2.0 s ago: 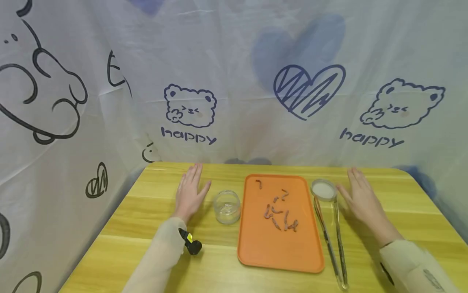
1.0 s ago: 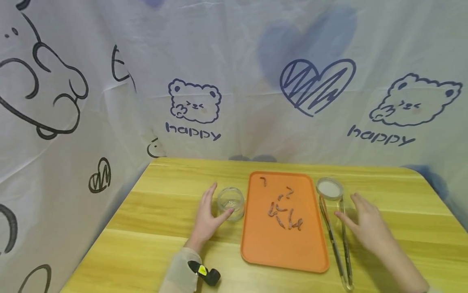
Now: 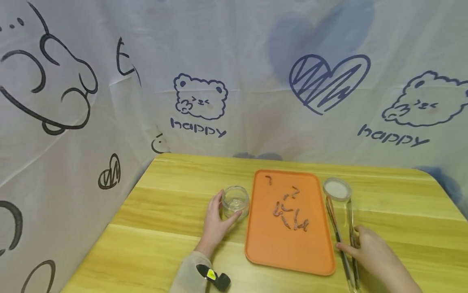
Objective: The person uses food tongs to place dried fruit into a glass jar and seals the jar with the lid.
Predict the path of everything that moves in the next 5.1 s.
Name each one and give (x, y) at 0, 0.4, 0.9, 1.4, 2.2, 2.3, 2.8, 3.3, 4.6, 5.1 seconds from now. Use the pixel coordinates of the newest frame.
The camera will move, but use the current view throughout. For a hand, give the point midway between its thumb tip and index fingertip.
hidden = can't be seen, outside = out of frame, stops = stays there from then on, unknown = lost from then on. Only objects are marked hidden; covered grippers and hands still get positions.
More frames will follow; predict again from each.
metal food tongs: (346, 242) (345, 241) (347, 242) (353, 234) (334, 219) (334, 220) (331, 221) (331, 220) (328, 219) (327, 217)
right hand: (336, 230) (337, 231) (338, 233) (348, 228) (324, 215) (322, 215) (319, 217) (319, 216) (317, 215) (316, 213)

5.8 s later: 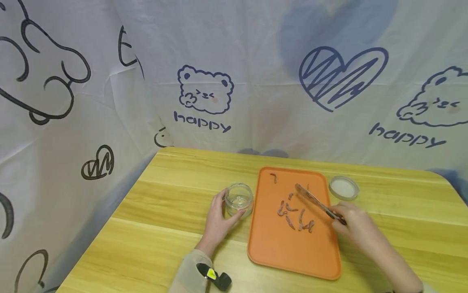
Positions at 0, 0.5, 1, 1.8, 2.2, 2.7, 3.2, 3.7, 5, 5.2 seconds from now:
metal food tongs: (336, 216) (331, 211) (306, 211) (275, 214) (275, 214) (290, 202) (306, 197) (303, 198) (309, 196) (310, 195)
curved dried fruit strip: (306, 189) (299, 180) (272, 183) (242, 191) hidden hidden hidden hidden hidden hidden
right hand: (324, 212) (319, 206) (296, 208) (269, 211) (269, 212) (283, 200) (299, 194) (296, 198) (300, 194) (302, 194)

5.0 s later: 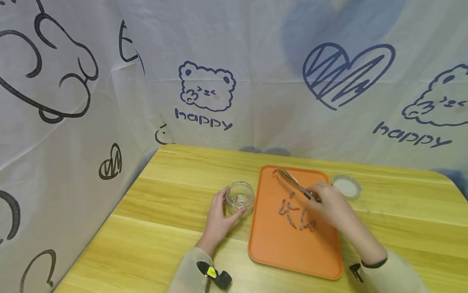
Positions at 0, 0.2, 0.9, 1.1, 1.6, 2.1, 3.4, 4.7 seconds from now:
metal food tongs: (311, 195) (312, 195) (304, 200) (296, 204) (285, 212) (282, 214) (336, 200) (337, 194)
hooked dried fruit strip: (276, 172) (276, 169) (258, 170) (251, 176) (240, 186) (237, 191) hidden hidden
right hand: (302, 194) (305, 194) (297, 198) (291, 202) (279, 210) (278, 213) (328, 199) (327, 193)

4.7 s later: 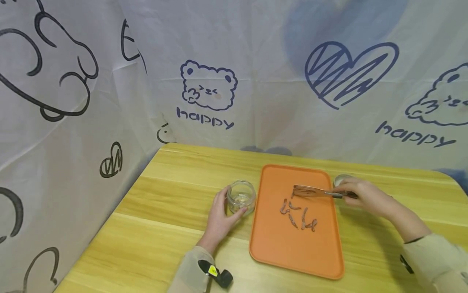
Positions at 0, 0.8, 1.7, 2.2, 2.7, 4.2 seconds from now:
metal food tongs: (339, 194) (342, 195) (307, 187) (290, 188) (285, 192) (332, 203)
short dried fruit strip: (293, 194) (295, 188) (257, 180) (242, 184) (238, 190) hidden
right hand: (329, 193) (333, 194) (302, 186) (286, 187) (280, 192) (324, 201)

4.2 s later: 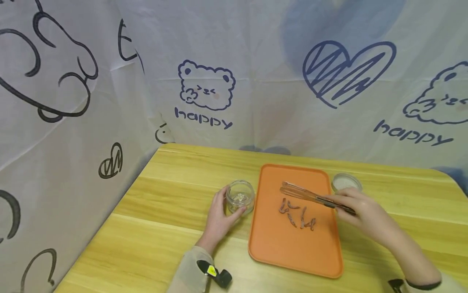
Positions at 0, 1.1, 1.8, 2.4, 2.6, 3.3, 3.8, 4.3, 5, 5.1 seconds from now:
metal food tongs: (330, 202) (364, 226) (364, 229) (363, 219) (358, 214) (335, 197) (313, 189) (293, 191) (284, 190) (284, 190)
forked dried fruit clump: (310, 224) (310, 224) (310, 223) (309, 209) (304, 204) (282, 189) (262, 183) (245, 187) (239, 190) (241, 194)
right hand: (322, 200) (357, 224) (357, 226) (357, 217) (353, 213) (331, 196) (310, 189) (290, 190) (280, 189) (280, 189)

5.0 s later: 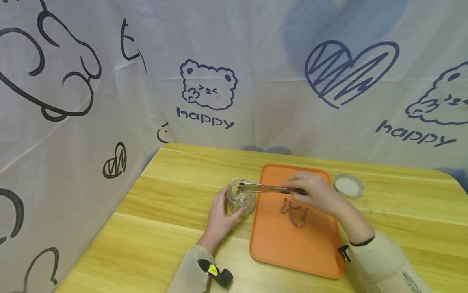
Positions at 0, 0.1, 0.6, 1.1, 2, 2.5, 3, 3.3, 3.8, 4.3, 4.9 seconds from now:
metal food tongs: (286, 190) (286, 190) (284, 190) (295, 188) (339, 202) (355, 205) (353, 205) (353, 206) (359, 210) (358, 202) (341, 191)
long dried fruit strip: (303, 217) (303, 217) (303, 217) (303, 217) (303, 217) (303, 217) (303, 217) (302, 217) (303, 216) (300, 203) (282, 191)
right hand: (282, 189) (281, 189) (280, 189) (291, 188) (333, 201) (347, 202) (345, 201) (345, 203) (351, 207) (351, 201) (336, 190)

